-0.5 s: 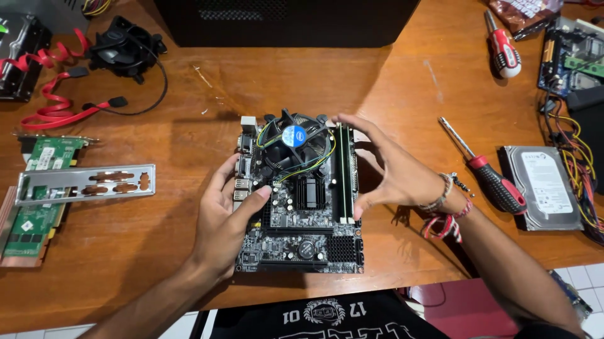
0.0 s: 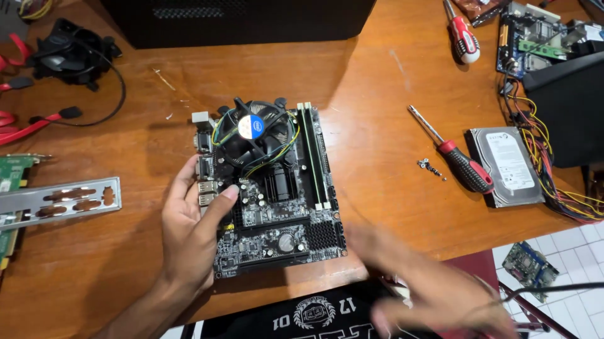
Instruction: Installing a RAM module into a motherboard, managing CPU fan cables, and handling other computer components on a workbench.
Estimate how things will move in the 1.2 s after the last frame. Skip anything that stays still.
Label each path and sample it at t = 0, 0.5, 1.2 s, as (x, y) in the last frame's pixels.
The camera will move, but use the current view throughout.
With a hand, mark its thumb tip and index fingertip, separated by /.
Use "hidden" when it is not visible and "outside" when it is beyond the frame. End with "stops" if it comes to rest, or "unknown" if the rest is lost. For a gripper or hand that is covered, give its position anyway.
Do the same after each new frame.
black motherboard with CPU fan and RAM: (269, 188) (264, 185) (324, 167)
left hand: (234, 191)/(199, 155) (227, 188)/(192, 154) (304, 170)/(246, 130)
right hand: (378, 305)/(338, 241) (563, 173)/(561, 195) (359, 156)/(357, 135)

